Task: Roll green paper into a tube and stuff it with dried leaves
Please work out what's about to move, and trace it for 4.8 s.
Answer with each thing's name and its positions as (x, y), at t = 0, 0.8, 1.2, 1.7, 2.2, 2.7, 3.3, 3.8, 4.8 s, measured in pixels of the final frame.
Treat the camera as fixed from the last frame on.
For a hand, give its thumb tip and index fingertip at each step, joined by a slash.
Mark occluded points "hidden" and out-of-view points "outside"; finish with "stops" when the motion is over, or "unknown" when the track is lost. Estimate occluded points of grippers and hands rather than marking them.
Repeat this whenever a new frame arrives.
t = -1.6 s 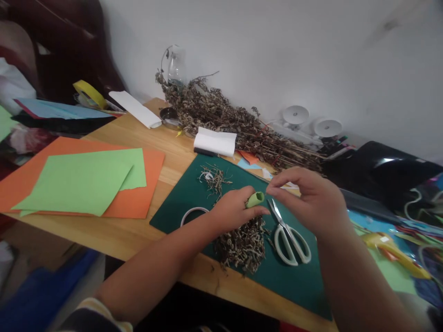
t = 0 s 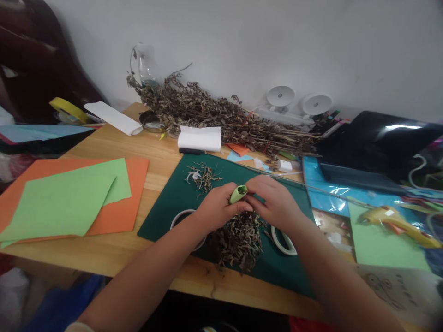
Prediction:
left hand: (254, 204)/(235, 204) (256, 207)/(240, 201) (255, 207)/(237, 204) (255, 206)/(240, 204) (256, 208)/(238, 205) (256, 208)/(238, 205) (254, 206)/(246, 199) (255, 205)/(236, 204) (254, 209)/(236, 206)
right hand: (243, 195)/(242, 199) (249, 188)/(240, 195) (258, 195)/(247, 195) (253, 199)/(245, 199) (257, 171)/(247, 176) (238, 178)/(242, 181) (246, 208)/(234, 189) (254, 197)/(246, 192) (244, 211)/(241, 204)

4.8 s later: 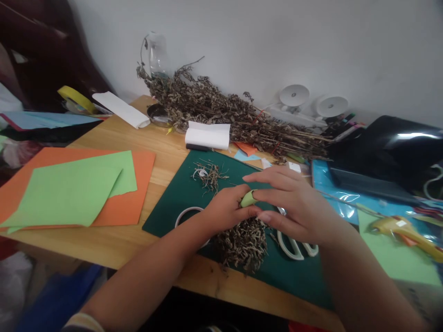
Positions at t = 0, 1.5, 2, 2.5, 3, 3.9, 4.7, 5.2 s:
green paper tube: (248, 199) (249, 198) (247, 197) (243, 188) (237, 188) (236, 191) (239, 201) (236, 195)
left hand: (265, 210)/(245, 206) (262, 212)/(245, 206) (261, 206)/(247, 204) (253, 194)/(245, 199) (248, 193)/(242, 191) (249, 194)/(239, 196) (253, 203)/(244, 206) (255, 200)/(240, 203)
right hand: (257, 212)/(252, 205) (265, 203)/(260, 206) (267, 188)/(259, 191) (279, 161)/(272, 159) (278, 177)/(278, 171) (287, 174)/(286, 168) unknown

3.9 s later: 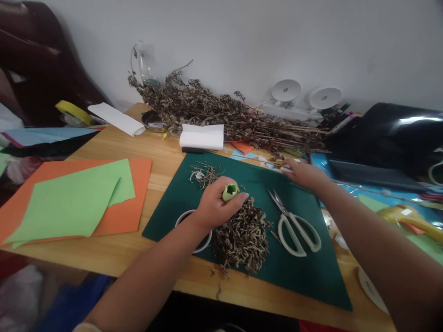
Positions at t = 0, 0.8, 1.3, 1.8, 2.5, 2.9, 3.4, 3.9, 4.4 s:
green paper tube: (230, 192) (233, 202) (230, 197) (230, 195) (232, 196) (231, 194) (231, 190) stops
translucent hot glue stick: hidden (298, 150) hidden hidden (266, 144) (250, 139) (253, 140) (249, 159) (243, 163)
left hand: (243, 194)/(233, 196) (247, 203)/(238, 206) (249, 200)/(235, 204) (248, 197)/(235, 203) (247, 197)/(233, 202) (245, 196)/(232, 201) stops

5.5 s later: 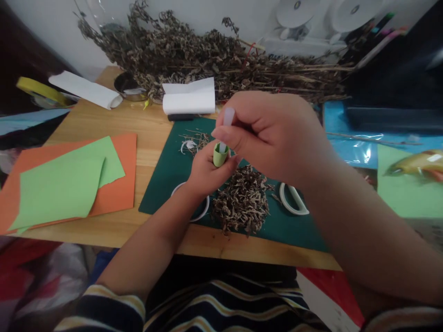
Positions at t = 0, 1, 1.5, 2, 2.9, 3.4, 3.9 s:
green paper tube: (220, 155) (221, 156) (221, 161) (222, 157) (219, 159) (217, 155) (175, 148)
translucent hot glue stick: (226, 127) (227, 121) (226, 131) (233, 122) (220, 128) (304, 102) (425, 65)
left hand: (239, 158)/(223, 167) (238, 158)/(223, 165) (235, 161)/(225, 168) (235, 161)/(229, 167) (235, 160)/(225, 168) (233, 155)/(218, 166) (158, 118)/(159, 135)
right hand: (216, 129)/(230, 144) (217, 113)/(229, 136) (218, 134)/(226, 151) (215, 132)/(219, 148) (216, 132)/(222, 149) unknown

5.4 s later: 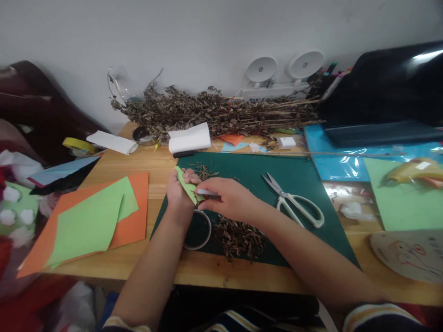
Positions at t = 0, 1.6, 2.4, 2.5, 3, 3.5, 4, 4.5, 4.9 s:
green paper tube: (187, 186) (185, 178) (210, 188) (212, 190) (212, 190) (214, 189) (212, 192) (211, 193) (212, 188)
translucent hot glue stick: (205, 192) (326, 147) (250, 165) (235, 171) (216, 172) (237, 164) (223, 189) (220, 192) (238, 178)
left hand: (178, 168)/(181, 173) (179, 166)/(182, 164) (225, 187)/(216, 197) stops
right hand: (198, 208)/(195, 198) (289, 147)/(290, 146) (233, 176)/(232, 179) (222, 179)/(220, 181) (215, 180)/(214, 182) (227, 173)/(221, 167) (222, 192)/(206, 186) (220, 196)/(202, 188) (233, 181)/(221, 175)

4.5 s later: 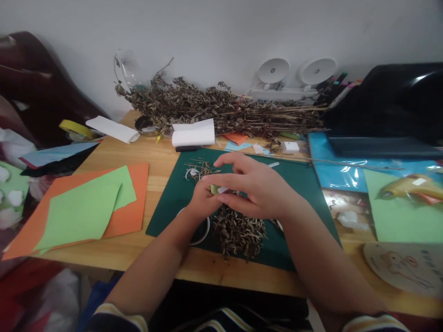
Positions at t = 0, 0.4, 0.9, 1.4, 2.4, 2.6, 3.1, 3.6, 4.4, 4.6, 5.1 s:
translucent hot glue stick: (226, 188) (245, 176) (272, 214) (272, 214) (272, 214) (272, 214) (272, 214) hidden hidden hidden hidden
pinch of dried leaves: hidden hidden (237, 194) (242, 183) (231, 165) (224, 170) (208, 176) (202, 183) stops
right hand: (226, 192)/(208, 183) (241, 178)/(229, 171) (242, 184)/(243, 178) (241, 187)/(238, 188) (222, 161)/(218, 162) (214, 167)/(207, 167) (209, 169)/(199, 170) (219, 179)/(204, 179) (213, 181)/(215, 183) (214, 181)/(213, 183) (221, 181)/(214, 182)

